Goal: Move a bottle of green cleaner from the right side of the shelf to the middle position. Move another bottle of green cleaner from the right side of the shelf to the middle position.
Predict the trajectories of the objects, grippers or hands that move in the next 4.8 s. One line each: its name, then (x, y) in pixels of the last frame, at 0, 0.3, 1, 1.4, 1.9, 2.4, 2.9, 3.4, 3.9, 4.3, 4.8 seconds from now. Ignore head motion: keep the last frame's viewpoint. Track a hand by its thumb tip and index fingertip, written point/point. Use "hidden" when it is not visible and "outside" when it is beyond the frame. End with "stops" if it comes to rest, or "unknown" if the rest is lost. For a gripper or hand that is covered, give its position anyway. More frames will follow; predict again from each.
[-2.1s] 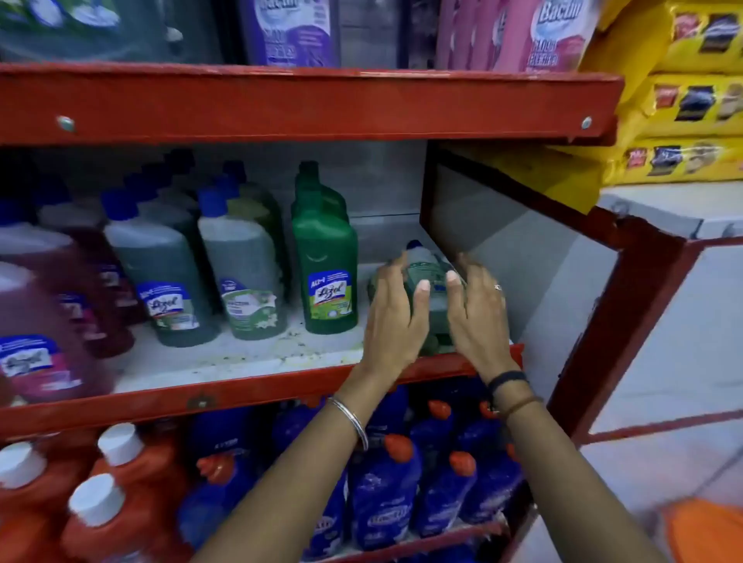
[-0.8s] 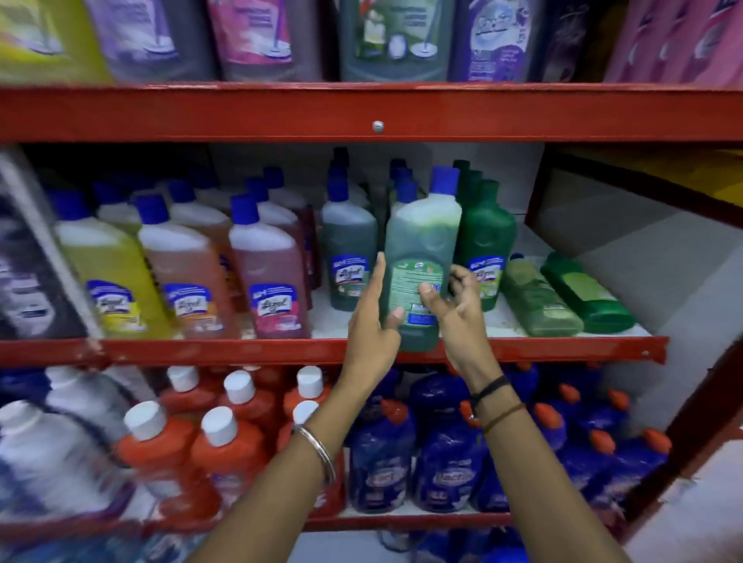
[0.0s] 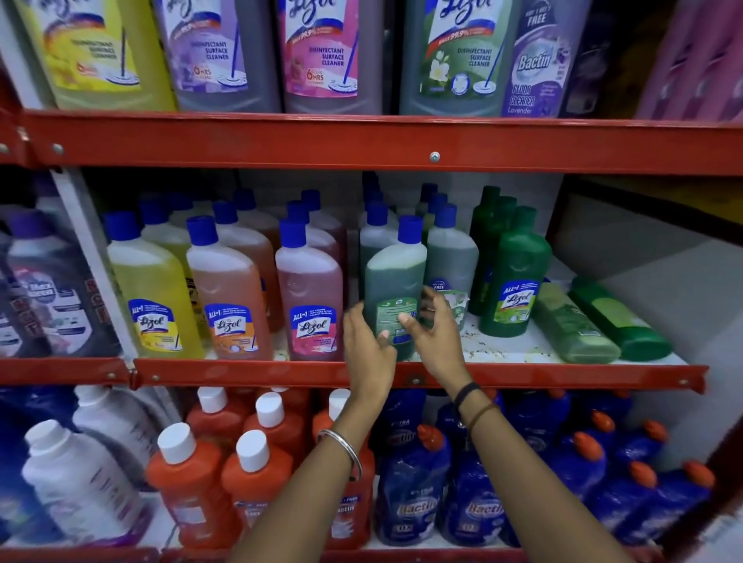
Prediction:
light green Bactin bottle with blue cap: (571, 324) (571, 324) (571, 324) (571, 324) (572, 315) (574, 320) (557, 303) (465, 290) (473, 294) (498, 295) (452, 294)
left hand: (385, 334)/(366, 303) (391, 339)/(391, 323) (380, 360)/(363, 309) (397, 352)/(399, 311) (571, 327)/(560, 329) (588, 312)/(552, 320) (545, 338)/(543, 319) (452, 330)/(439, 298) (450, 343)/(446, 313) (449, 367)/(478, 331) (444, 359)/(423, 302)
right hand: (400, 315)/(418, 289) (412, 295)/(404, 294) (410, 315)/(415, 299) (432, 313)/(432, 298) (598, 324)/(603, 325) (593, 316)/(601, 327) (571, 320)/(564, 303) (476, 321)/(477, 291) (485, 326)/(492, 312) (477, 305)/(474, 303) (462, 295)/(462, 279)

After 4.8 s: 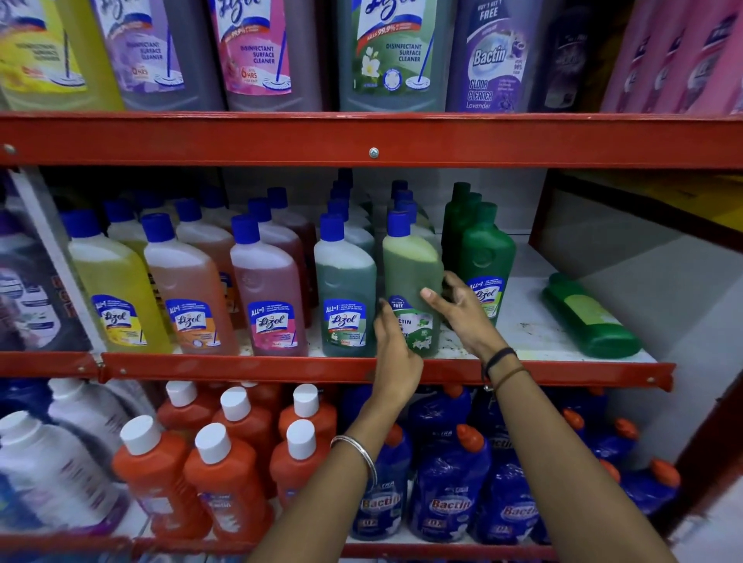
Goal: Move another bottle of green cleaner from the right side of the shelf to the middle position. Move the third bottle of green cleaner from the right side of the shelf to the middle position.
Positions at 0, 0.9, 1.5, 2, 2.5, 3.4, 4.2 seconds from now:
dark green Lizol bottle with green cap: (589, 316) (580, 316) (577, 295) (499, 288) stops
left hand: (402, 355)/(383, 298) (563, 308)/(559, 295) (583, 321)/(565, 299) (483, 336)/(471, 291) (478, 339)/(468, 310) (476, 353)/(471, 304) (471, 365)/(466, 302)
right hand: (419, 291)/(420, 275) (581, 288)/(580, 295) (592, 304)/(593, 296) (504, 320)/(524, 291) (498, 324)/(522, 314) (510, 319)/(501, 307) (526, 311)/(511, 303)

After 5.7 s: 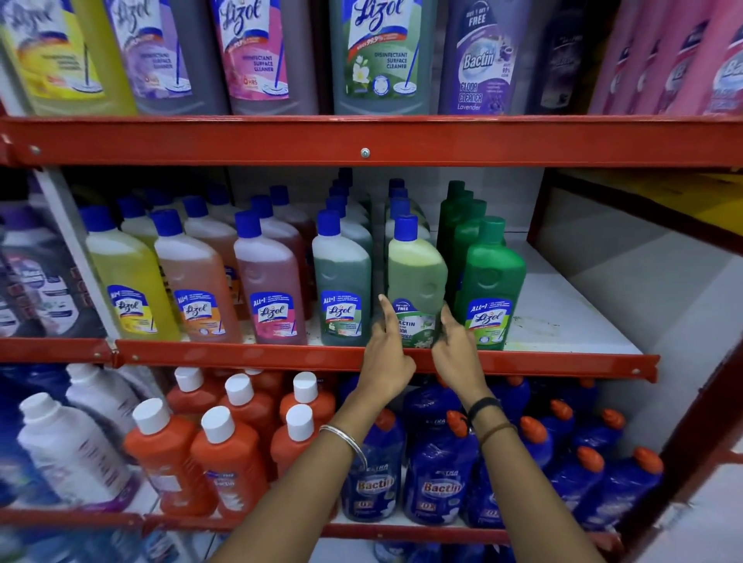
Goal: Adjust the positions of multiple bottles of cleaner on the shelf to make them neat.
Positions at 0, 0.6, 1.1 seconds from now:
left hand: (397, 357)/(381, 291) (333, 354)/(310, 293) (326, 356)/(308, 292)
right hand: (441, 340)/(438, 300) (355, 341)/(369, 300) (372, 346)/(375, 299)

